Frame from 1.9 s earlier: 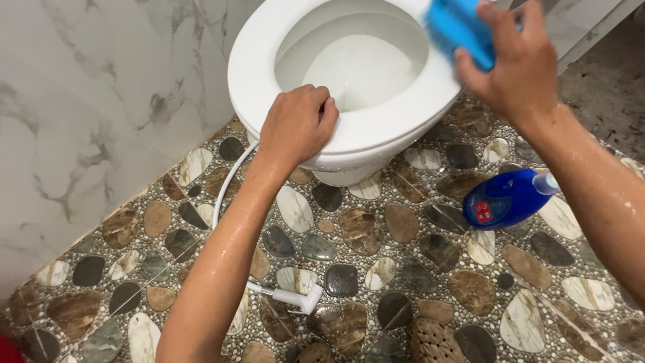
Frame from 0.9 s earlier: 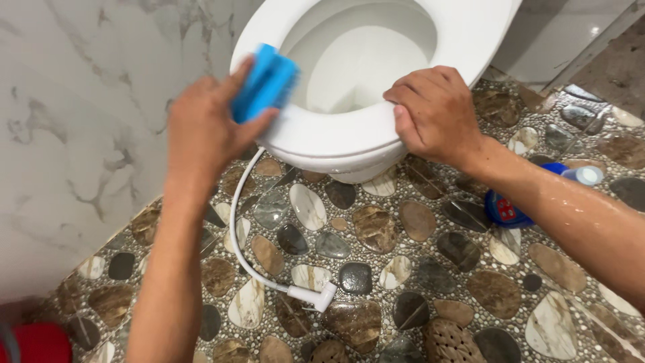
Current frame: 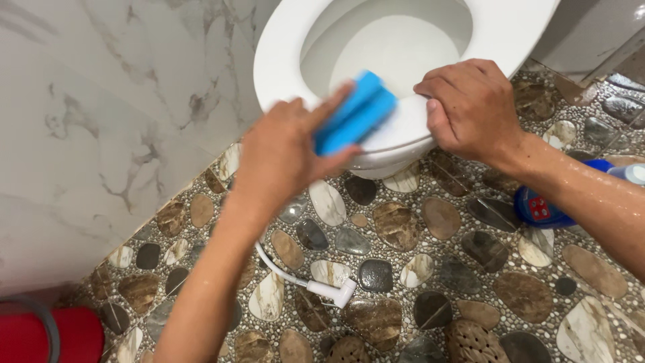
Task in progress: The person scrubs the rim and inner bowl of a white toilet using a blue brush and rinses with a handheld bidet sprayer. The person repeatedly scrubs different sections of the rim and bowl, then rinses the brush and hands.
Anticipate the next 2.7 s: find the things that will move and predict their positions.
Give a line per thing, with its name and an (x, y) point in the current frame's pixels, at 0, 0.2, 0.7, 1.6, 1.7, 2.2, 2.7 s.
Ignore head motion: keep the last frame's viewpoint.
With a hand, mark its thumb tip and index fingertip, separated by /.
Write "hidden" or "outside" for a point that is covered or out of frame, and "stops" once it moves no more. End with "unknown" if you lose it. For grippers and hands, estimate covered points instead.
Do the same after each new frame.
blue scrub brush: (355, 114) (274, 64) (303, 71) (334, 101) (365, 120) (344, 100) (291, 69)
left hand: (352, 154)/(346, 89) (290, 92)/(264, 34) (311, 103)/(290, 43) (337, 134)/(322, 74) (360, 153)/(354, 90) (343, 131)/(331, 69) (300, 95)/(278, 40)

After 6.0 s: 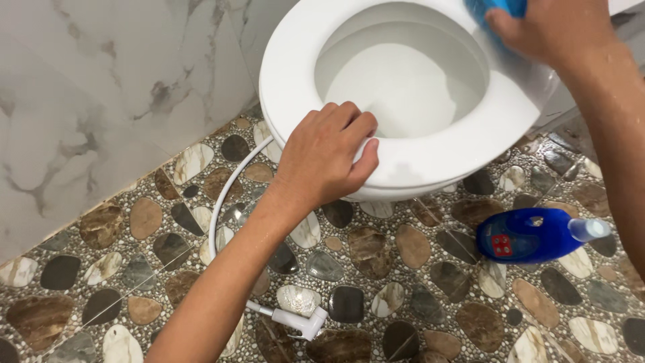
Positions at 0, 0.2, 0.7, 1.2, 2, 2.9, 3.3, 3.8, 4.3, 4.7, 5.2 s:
blue scrub brush: hidden (510, 41) (472, 91) (435, 142) (526, 68) (449, 125) (516, 95) (543, 69) (502, 95) (447, 156) (464, 122)

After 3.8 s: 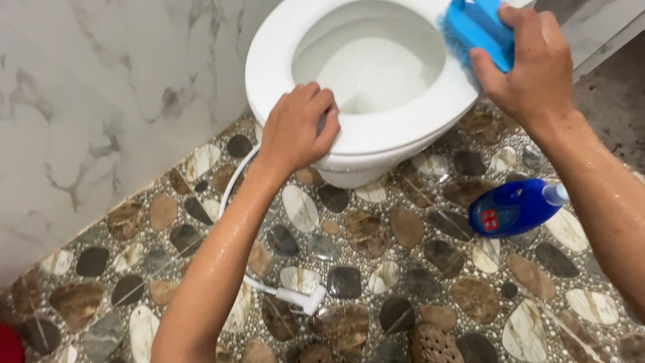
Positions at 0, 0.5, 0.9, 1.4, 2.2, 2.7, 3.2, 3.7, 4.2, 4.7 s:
blue scrub brush: (481, 32) (444, 59) (400, 117) (411, 85) (416, 70) (469, 32) (411, 89) (387, 106) (449, 55) (495, 28)
right hand: (470, 63)/(501, 28) (449, 88)/(462, 48) (417, 142)/(423, 102) (425, 109)/(435, 69) (422, 95)/(434, 53) (466, 61)/(488, 29) (427, 105)/(435, 68) (406, 126)/(413, 84) (454, 80)/(478, 49) (492, 58)/(518, 29)

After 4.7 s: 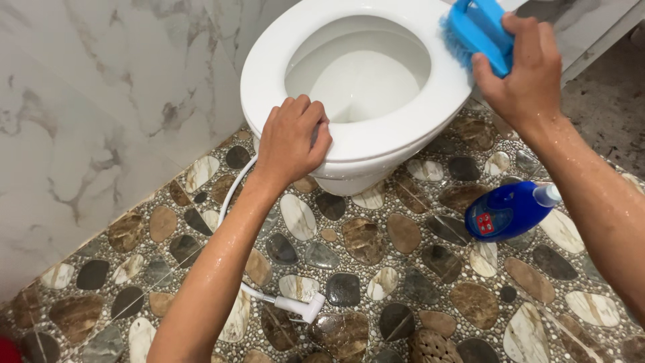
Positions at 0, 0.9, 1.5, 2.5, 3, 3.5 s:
blue scrub brush: (480, 35) (387, 74) (412, 91) (420, 3) (227, 53) hidden
left hand: (323, 127)/(318, 123) (489, 218)/(487, 213) (330, 100)/(335, 96) (325, 107)/(321, 114) (325, 105)/(318, 109) (326, 102)/(321, 109)
right hand: (478, 64)/(501, 36) (395, 98)/(408, 61) (426, 113)/(440, 82) (439, 21)/outside (262, 77)/(247, 31) unknown

